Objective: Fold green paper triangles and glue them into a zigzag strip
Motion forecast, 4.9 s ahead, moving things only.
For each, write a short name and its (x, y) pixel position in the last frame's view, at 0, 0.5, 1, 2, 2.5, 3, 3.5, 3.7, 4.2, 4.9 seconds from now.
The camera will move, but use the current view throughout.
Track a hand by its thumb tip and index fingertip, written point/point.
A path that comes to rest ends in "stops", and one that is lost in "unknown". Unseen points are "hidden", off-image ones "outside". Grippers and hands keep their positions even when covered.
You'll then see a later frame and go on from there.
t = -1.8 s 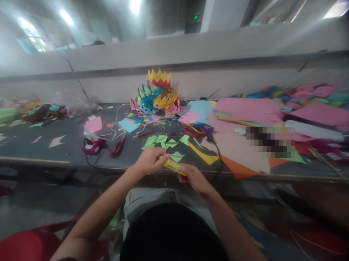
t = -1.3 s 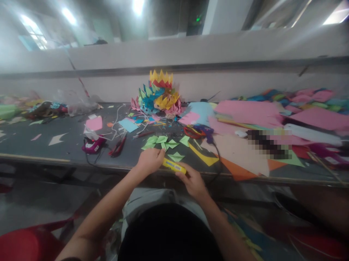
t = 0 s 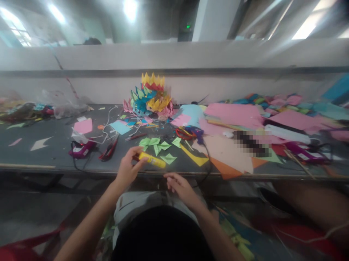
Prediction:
yellow glue stick: (153, 161) (121, 141) (124, 138) (122, 138) (122, 139) (122, 139) (122, 139) (122, 139) (123, 137) (171, 181)
yellow glue stick cap: (143, 157) (131, 144) (123, 134) (120, 134) (120, 134) (120, 134) (120, 134) (120, 134) (121, 133) hidden
folded green paper triangle: (168, 159) (168, 159) (168, 159) (159, 162) (160, 162) (160, 163) (162, 164) (159, 161) stops
left hand: (145, 158)/(143, 149) (120, 136)/(118, 132) (124, 141)/(120, 130) (124, 141)/(119, 135) (159, 162)/(160, 163) (160, 162)/(159, 163) (160, 162)/(159, 163) (157, 158)/(157, 158) (125, 135)/(121, 133) (156, 174)/(156, 180)
right hand: (167, 177)/(163, 178) (181, 168)/(176, 169) (170, 160)/(165, 160) (167, 161)/(163, 163) (167, 164)/(163, 163) (168, 172)/(166, 163) (169, 172)/(168, 163) (170, 172)/(168, 164) (172, 176)/(168, 170) (169, 177)/(164, 176)

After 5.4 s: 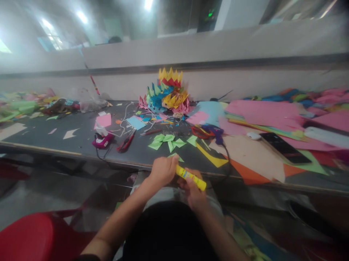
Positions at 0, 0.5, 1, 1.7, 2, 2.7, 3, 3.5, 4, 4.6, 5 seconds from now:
yellow glue stick: (191, 178) (184, 184) (181, 177) (187, 180) (189, 183) (199, 161) (198, 155) (193, 149) (193, 146) (183, 148) (180, 149)
left hand: (176, 156)/(174, 167) (184, 159)/(179, 165) (171, 148)/(168, 158) (151, 146)/(151, 143) (184, 170)/(186, 167) (177, 158)/(179, 157) (175, 157)/(177, 159) (177, 160)/(177, 159) (175, 157)/(175, 158) stops
right hand: (188, 177)/(186, 171) (188, 175)/(181, 167) (180, 182)/(178, 171) (189, 179)/(183, 171) (191, 179)/(183, 173) (198, 164)/(194, 155) (195, 158)/(195, 151) (189, 152)/(196, 147) (191, 147)/(198, 140) (181, 153)/(182, 138) (180, 155)/(179, 141)

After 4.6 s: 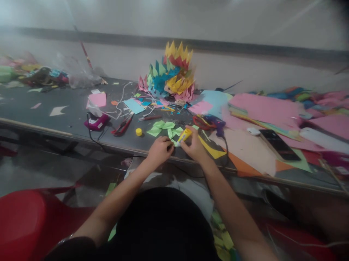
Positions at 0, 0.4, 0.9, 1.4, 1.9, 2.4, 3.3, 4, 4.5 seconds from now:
yellow glue stick: (184, 136) (181, 138) (181, 138) (184, 136) (200, 133) (186, 134) (194, 130) (198, 134) (203, 125)
folded green paper triangle: (175, 144) (175, 144) (175, 144) (176, 143) (177, 153) (175, 144) stops
right hand: (182, 142)/(185, 126) (180, 143)/(182, 129) (179, 142)/(179, 129) (184, 139)/(187, 122) (195, 133)/(211, 119) (182, 139)/(185, 123) (191, 133)/(200, 119) (190, 134)/(201, 133) (197, 128)/(198, 128)

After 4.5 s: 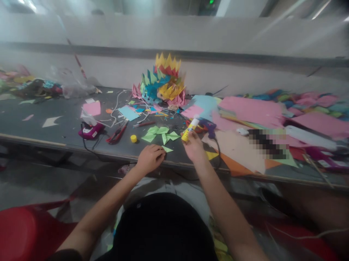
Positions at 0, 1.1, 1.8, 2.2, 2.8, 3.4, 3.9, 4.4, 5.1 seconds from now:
folded green paper triangle: (173, 136) (173, 136) (166, 129) (178, 149) (176, 151) (175, 151) (174, 152) (174, 152) (178, 151)
right hand: (188, 132)/(190, 132) (176, 139)/(173, 135) (167, 130)/(161, 130) (180, 154)/(177, 153) (180, 152)/(177, 153) (177, 150)/(176, 151) stops

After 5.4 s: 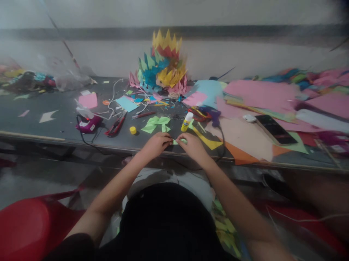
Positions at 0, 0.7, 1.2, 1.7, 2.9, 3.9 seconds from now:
left hand: (171, 143)/(174, 143) (171, 143)/(173, 144) (172, 153)/(176, 144) (178, 159)/(179, 144) (178, 159)/(178, 143) (163, 148)/(169, 142)
right hand: (178, 140)/(177, 141) (178, 139)/(177, 141) (180, 146)/(176, 140) stops

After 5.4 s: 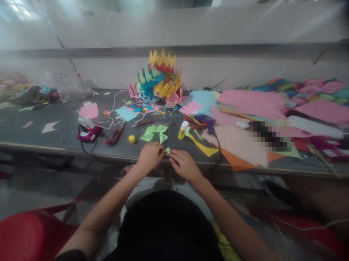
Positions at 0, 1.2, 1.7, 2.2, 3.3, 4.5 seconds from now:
yellow glue stick: (183, 130) (183, 130) (186, 133) (176, 137) stops
left hand: (162, 150)/(162, 152) (160, 155)/(163, 150) (164, 160)/(166, 151) (170, 161)/(169, 150) (169, 161)/(169, 150) (166, 148)/(168, 148)
right hand: (171, 158)/(167, 155) (193, 145)/(180, 136) (185, 137)/(181, 129) (172, 138)/(173, 139) (169, 142)/(172, 141) (170, 142)/(172, 142)

